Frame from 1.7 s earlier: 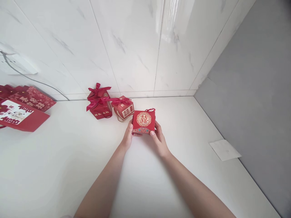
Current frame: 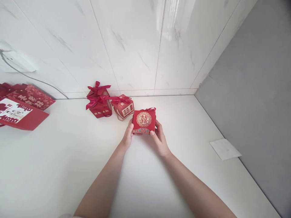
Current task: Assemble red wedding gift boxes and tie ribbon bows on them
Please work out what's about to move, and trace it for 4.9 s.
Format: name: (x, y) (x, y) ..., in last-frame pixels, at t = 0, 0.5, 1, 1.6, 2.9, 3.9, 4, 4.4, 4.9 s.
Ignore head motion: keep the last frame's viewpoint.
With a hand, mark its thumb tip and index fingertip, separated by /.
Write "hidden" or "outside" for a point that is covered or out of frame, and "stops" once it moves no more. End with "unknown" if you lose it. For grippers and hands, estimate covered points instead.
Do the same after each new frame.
red gift box with round gold emblem: (144, 122) (144, 122) (144, 121) (144, 121) (145, 122) (144, 118) (145, 118) (149, 119) (150, 119)
left hand: (132, 123)/(137, 117) (131, 123)/(136, 117) (131, 123)/(137, 117) (131, 122)/(137, 116) (139, 127)/(137, 114) (129, 123)/(139, 119) (133, 124)/(140, 119) (136, 124)/(140, 118) (136, 123)/(138, 117)
right hand: (152, 131)/(153, 119) (151, 131)/(153, 119) (151, 131)/(153, 119) (151, 131)/(153, 119) (144, 138)/(155, 120) (155, 130)/(155, 118) (156, 128)/(155, 119) (158, 126)/(153, 121) (157, 126)/(151, 123)

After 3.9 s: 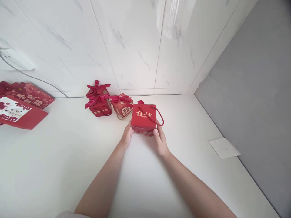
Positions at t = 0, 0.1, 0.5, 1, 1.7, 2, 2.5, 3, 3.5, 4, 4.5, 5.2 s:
red gift box with round gold emblem: (144, 117) (145, 117) (149, 118) (150, 118) (141, 123) (134, 123) (138, 121) stops
left hand: (129, 122)/(138, 118) (132, 123)/(139, 118) (136, 123)/(139, 117) (135, 122)/(138, 116) (127, 119)/(136, 117) (127, 120)/(133, 117) (125, 122)/(134, 116) (128, 120)/(137, 117) stops
right hand: (155, 129)/(155, 117) (156, 128)/(155, 118) (158, 125)/(153, 120) (157, 125)/(151, 122) (150, 136)/(147, 125) (146, 138)/(147, 123) (151, 133)/(150, 121) stops

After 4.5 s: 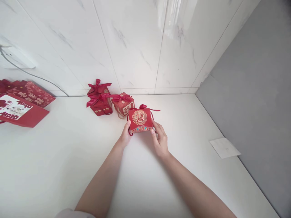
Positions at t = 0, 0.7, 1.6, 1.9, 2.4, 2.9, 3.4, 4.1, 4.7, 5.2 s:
red gift box with round gold emblem: (141, 121) (141, 120) (136, 118) (137, 119) (149, 121) (148, 131) (148, 132) (148, 133) (149, 130) (149, 128)
left hand: (130, 119)/(138, 116) (130, 119)/(138, 116) (125, 118)/(141, 119) (127, 121)/(130, 113) (123, 120)/(131, 114) (130, 120)/(134, 122) (133, 122)/(132, 128) (133, 147)/(136, 150) (139, 153)/(143, 151) (142, 150)/(146, 147)
right hand: (152, 130)/(152, 119) (152, 130)/(151, 120) (154, 133)/(153, 123) (156, 131)/(159, 121) (160, 127)/(160, 120) (165, 124)/(161, 121) (159, 125)/(158, 120) (159, 124)/(158, 119) (169, 122)/(165, 121) (166, 132)/(168, 122)

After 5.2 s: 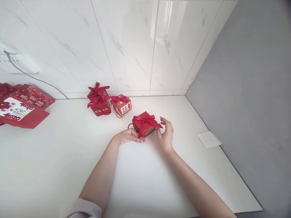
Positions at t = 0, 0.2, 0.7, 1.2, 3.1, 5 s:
red gift box with round gold emblem: (144, 124) (145, 123) (146, 123) (147, 124) outside hidden
left hand: (139, 142)/(142, 141) (140, 141)/(144, 140) (142, 141)/(144, 140) (142, 142)/(142, 142) (5, 176)/(3, 138) unknown
right hand: (159, 127)/(160, 118) (159, 129)/(156, 126) (148, 140)/(143, 136) (148, 140)/(143, 138) (166, 136)/(164, 135) (160, 140)/(159, 140)

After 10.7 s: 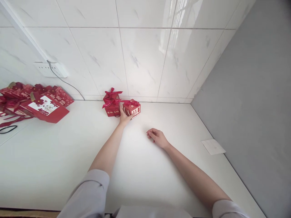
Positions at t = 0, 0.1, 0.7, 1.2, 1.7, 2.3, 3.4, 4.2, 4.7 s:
red gift box with gold rope handles: (132, 109) (133, 109) (145, 140) (146, 140) (148, 145) (148, 146) (151, 147) stops
left hand: (136, 114)/(122, 103) (137, 115)/(124, 104) (135, 129)/(137, 123) (138, 145)/(138, 139) (138, 141)/(137, 145) (139, 138)/(136, 144) (143, 141)/(137, 146) (141, 141)/(133, 145) (141, 136)/(139, 136)
right hand: (149, 133)/(148, 135) (150, 132)/(149, 133) (167, 133)/(163, 130) (160, 139)/(159, 136) (164, 159)/(164, 160) (168, 146)/(170, 153) (159, 140)/(159, 149) (162, 142)/(161, 151) (162, 141)/(162, 152)

